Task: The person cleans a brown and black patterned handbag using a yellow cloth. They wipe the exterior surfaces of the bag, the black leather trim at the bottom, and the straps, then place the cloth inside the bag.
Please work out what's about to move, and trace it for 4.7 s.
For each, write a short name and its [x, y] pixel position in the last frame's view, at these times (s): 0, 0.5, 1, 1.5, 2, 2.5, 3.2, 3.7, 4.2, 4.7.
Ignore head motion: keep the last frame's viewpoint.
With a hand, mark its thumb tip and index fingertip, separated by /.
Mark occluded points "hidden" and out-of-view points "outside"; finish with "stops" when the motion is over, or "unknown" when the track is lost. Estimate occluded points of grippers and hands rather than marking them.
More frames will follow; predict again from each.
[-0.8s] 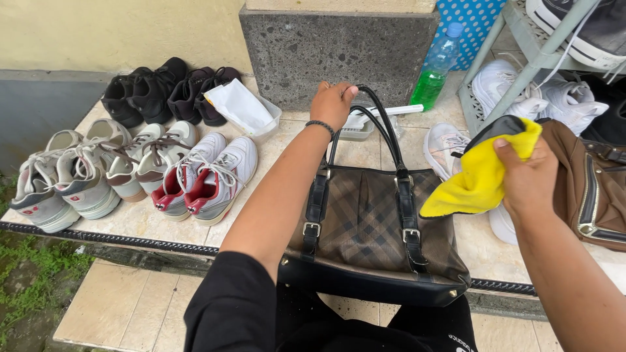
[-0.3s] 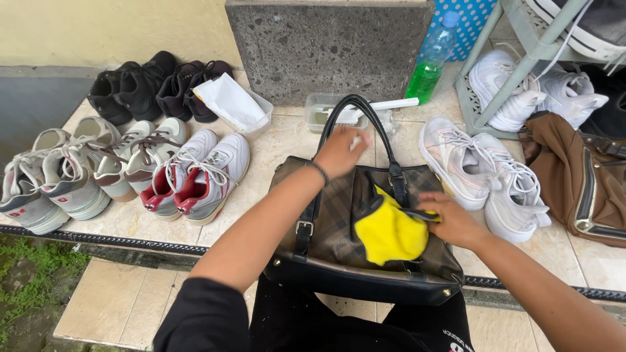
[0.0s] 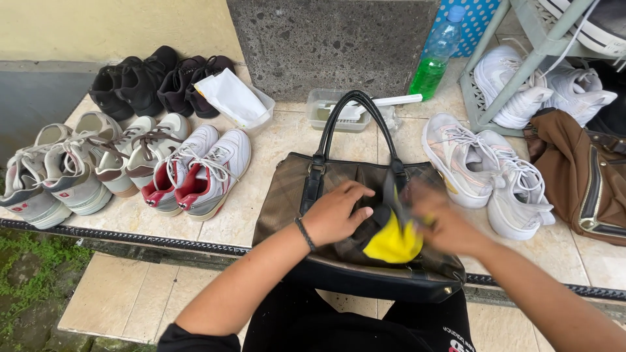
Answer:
yellow and gray cloth: [391, 230] [393, 223] [419, 139] [362, 211] [372, 189] [361, 214] [365, 217] stops
left hand: [369, 209]/[374, 195] [353, 181]/[353, 170] [312, 116]/[316, 128] [319, 205]/[305, 187] [296, 154]/[286, 142] [309, 196]/[311, 188] [353, 214]/[346, 194] [355, 214]/[347, 192] stops
right hand: [410, 228]/[404, 214] [453, 189]/[451, 172] [500, 126]/[509, 107] [417, 202]/[417, 182] [446, 158]/[443, 144] [435, 213]/[426, 212] [388, 208]/[388, 199] [394, 200]/[395, 181] [387, 179]/[383, 173] [371, 200]/[372, 189]

